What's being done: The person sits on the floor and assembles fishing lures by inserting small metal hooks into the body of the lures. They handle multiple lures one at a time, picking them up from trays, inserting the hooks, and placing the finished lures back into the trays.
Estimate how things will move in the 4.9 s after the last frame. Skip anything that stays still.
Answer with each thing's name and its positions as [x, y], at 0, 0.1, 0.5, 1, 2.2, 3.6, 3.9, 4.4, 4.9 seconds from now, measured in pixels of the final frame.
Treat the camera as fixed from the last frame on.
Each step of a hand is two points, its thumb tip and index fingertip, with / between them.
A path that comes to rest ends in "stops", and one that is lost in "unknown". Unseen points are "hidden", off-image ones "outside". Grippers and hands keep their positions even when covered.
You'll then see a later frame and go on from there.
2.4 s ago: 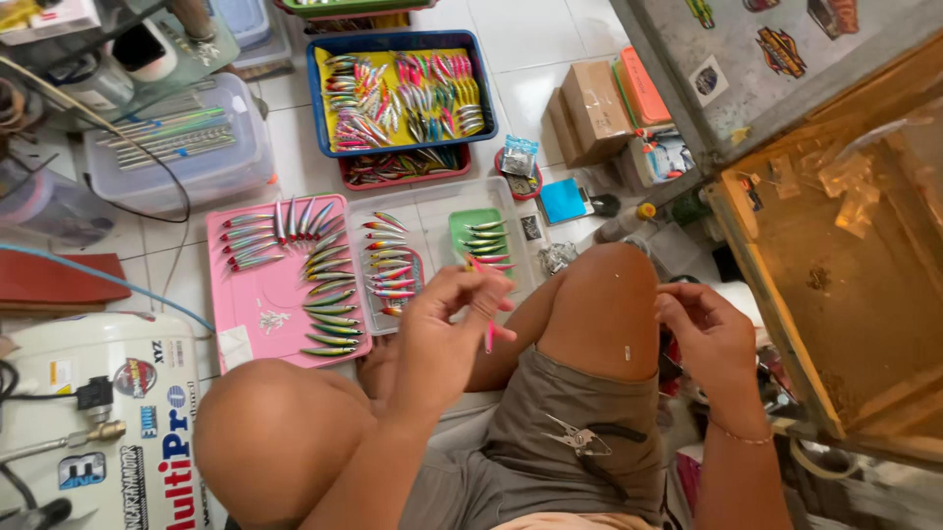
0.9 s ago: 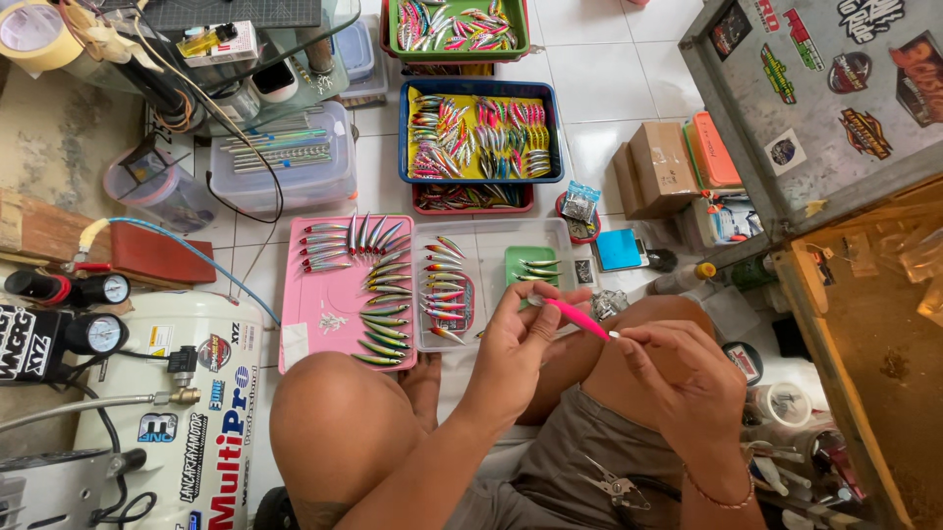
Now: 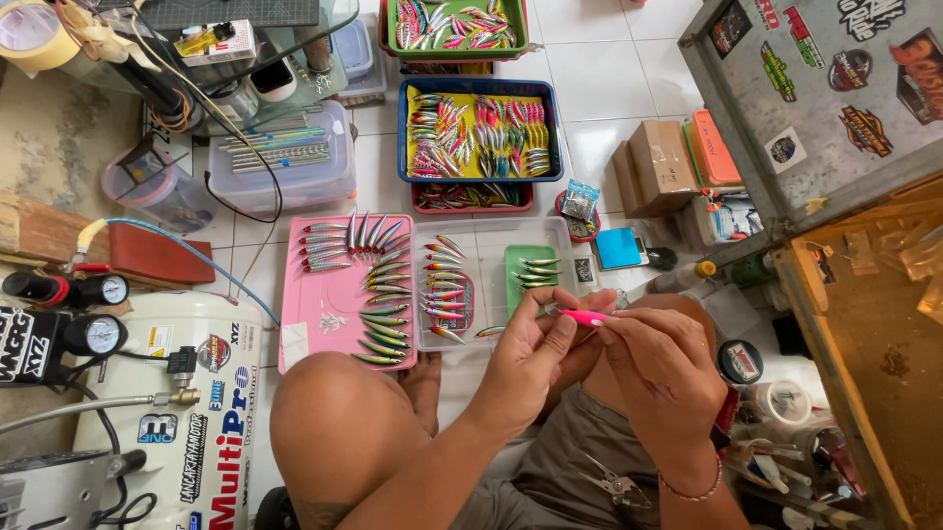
pink and silver fishing lure: [584, 317] [584, 317] [585, 318] [587, 318] [582, 320] [584, 335] stops
left hand: [572, 317]/[574, 314] [572, 317]/[574, 313] [573, 319]/[577, 315] [570, 317]/[577, 316] [584, 327]/[571, 318] [585, 336]/[570, 327] stops
right hand: [605, 332]/[610, 323] [603, 332]/[611, 322] [606, 331]/[611, 325] [604, 330]/[606, 329] [598, 334]/[601, 331] [594, 343]/[608, 342] stops

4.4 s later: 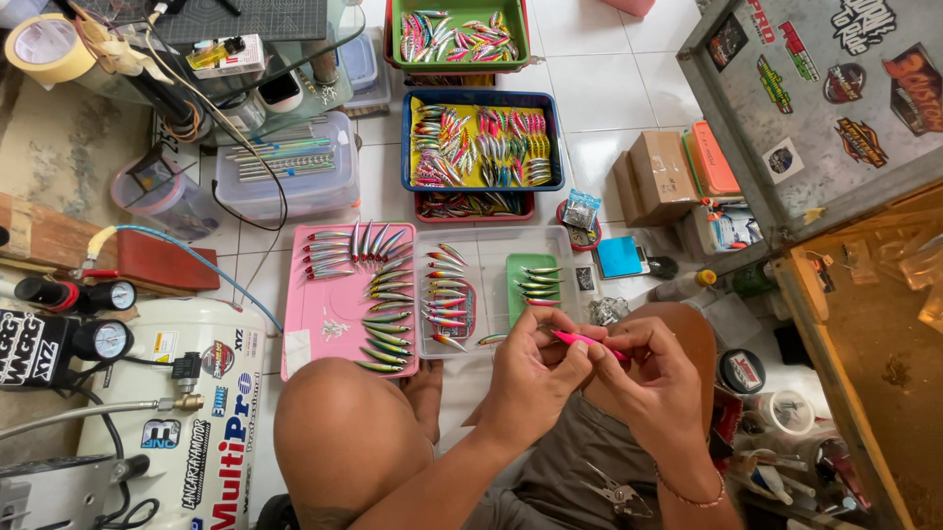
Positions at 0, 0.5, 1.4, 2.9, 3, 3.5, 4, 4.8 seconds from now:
pink and silver fishing lure: [586, 343] [588, 342] [586, 345] [582, 342] [581, 341] [582, 341] [585, 341] [574, 328]

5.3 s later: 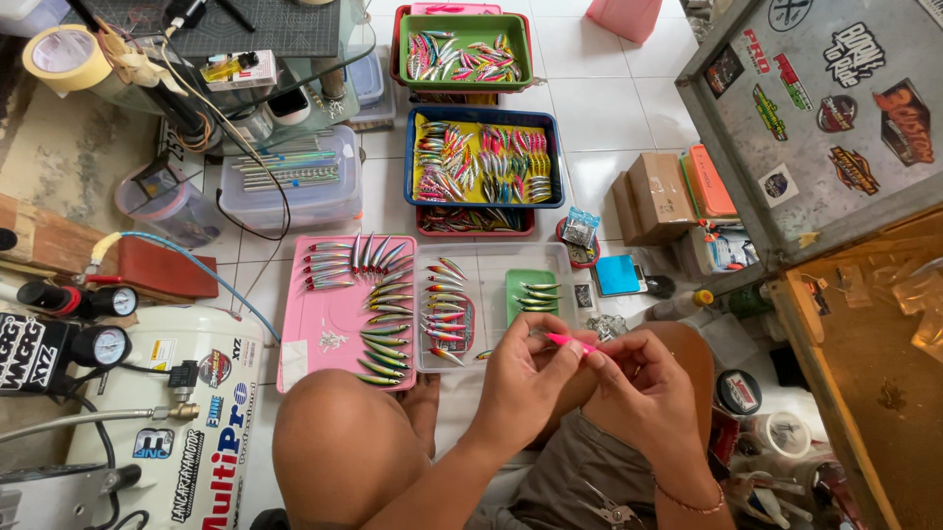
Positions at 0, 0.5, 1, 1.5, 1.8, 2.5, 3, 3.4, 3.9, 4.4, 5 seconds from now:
pink and silver fishing lure: [576, 344] [551, 319] [532, 261] [493, 329] [494, 346] stops
pink and silver fishing lure: hidden hidden [537, 320] [537, 320] [537, 320] [492, 300] [516, 330] [561, 342] [562, 344] [578, 359] [571, 363]
left hand: [577, 343]/[566, 337] [524, 310]/[525, 306] [371, 263]/[389, 273] [341, 261]/[374, 281] [366, 258]/[346, 233] [395, 263]/[404, 254] [497, 288]/[518, 293] [547, 322]/[556, 321] [531, 315]/[536, 305] [536, 328]/[570, 338] [509, 312]/[516, 306]
right hand: [595, 356]/[601, 358] [566, 340]/[566, 313] [542, 268]/[544, 252] [499, 336]/[498, 328] [499, 343]/[503, 338] [491, 274]/[491, 284] [518, 333]/[492, 316] [578, 358]/[548, 337] [577, 363]/[545, 340] [599, 386]/[571, 350] [591, 386]/[565, 356]

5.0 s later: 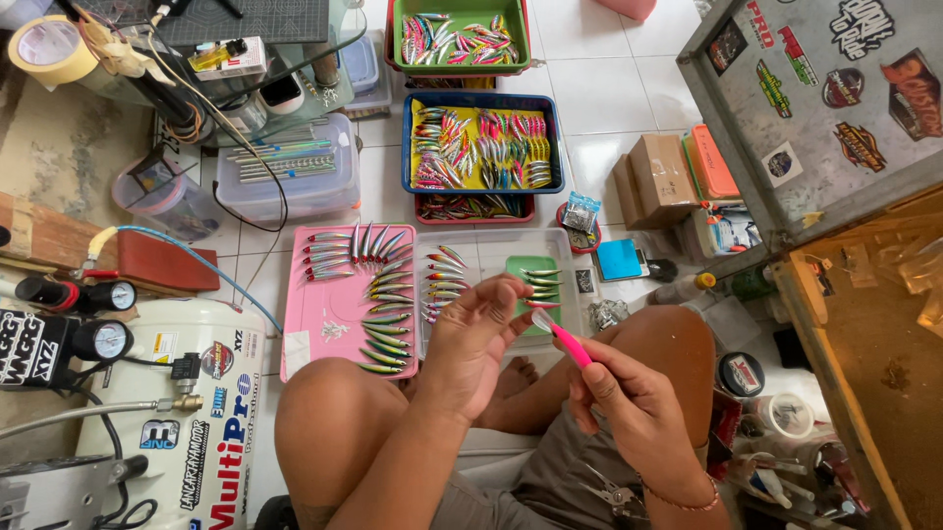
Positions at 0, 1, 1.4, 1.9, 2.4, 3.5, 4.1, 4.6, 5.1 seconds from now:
pink and silver fishing lure: [570, 346] [566, 348] [586, 330] [488, 308] [473, 292] [554, 371] [551, 370] [555, 361] [556, 361]
left hand: [507, 296]/[514, 290] [525, 308]/[526, 304] [557, 320]/[546, 278] [477, 278]/[493, 271] [454, 272]/[465, 251] [584, 324]/[587, 333] [580, 329]/[586, 339] [573, 322]/[586, 329] [575, 319]/[589, 327]
right hand: [591, 368]/[565, 339] [588, 370]/[562, 341] [605, 350]/[571, 330] [670, 339]/[640, 374] [736, 360]/[730, 354] [596, 346]/[607, 327] [600, 331]/[599, 323] [591, 334]/[601, 312] [590, 329]/[593, 317]

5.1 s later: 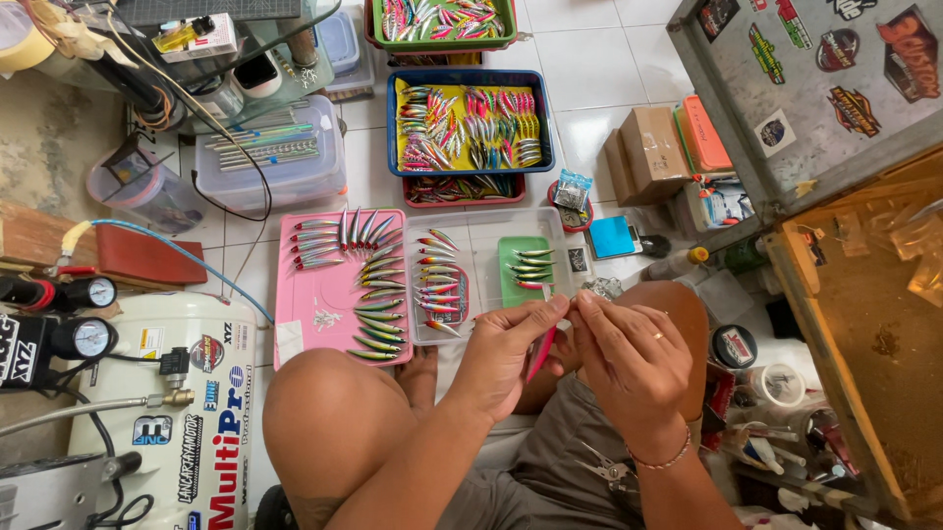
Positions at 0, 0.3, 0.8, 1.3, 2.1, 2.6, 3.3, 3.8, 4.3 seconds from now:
pink and silver fishing lure: [544, 346] [545, 345] [533, 341] [519, 329] [560, 320] [563, 316] [562, 296] [571, 297] [563, 302]
left hand: [562, 303]/[577, 310] [565, 303]/[575, 314] [548, 293]/[560, 301] [535, 284]/[551, 291] [572, 332]/[572, 320] [572, 330]/[579, 321] [532, 294]/[531, 290] [530, 293]/[529, 291] [540, 298]/[549, 293]
right hand: [577, 313]/[579, 301] [577, 317]/[580, 305] [653, 310]/[653, 314] [691, 365]/[702, 363] [596, 333]/[591, 318] [598, 328]/[593, 324] [591, 308]/[595, 304] [626, 299]/[613, 301] [589, 316]/[592, 308]

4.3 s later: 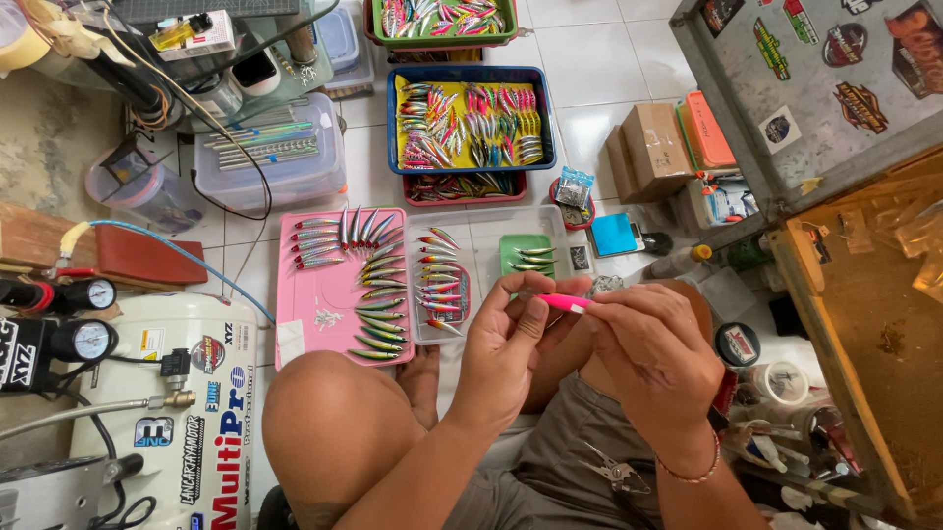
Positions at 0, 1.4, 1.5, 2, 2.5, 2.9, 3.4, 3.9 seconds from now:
pink and silver fishing lure: [564, 303] [568, 305] [568, 305] [569, 315] [549, 302] [476, 227] [488, 303] [492, 304]
left hand: [541, 300]/[550, 294] [567, 314]/[552, 300] [565, 313]/[547, 298] [563, 317]/[542, 305] [514, 278]/[534, 262] [266, 255]/[322, 286] [326, 247]/[330, 224] [349, 247]/[352, 226]
right hand: [591, 319]/[594, 310] [586, 324]/[583, 316] [589, 323]/[588, 315] [574, 321]/[589, 319] [563, 313]/[565, 287] [483, 238]/[482, 235] [507, 304]/[499, 305] [520, 283]/[525, 289]

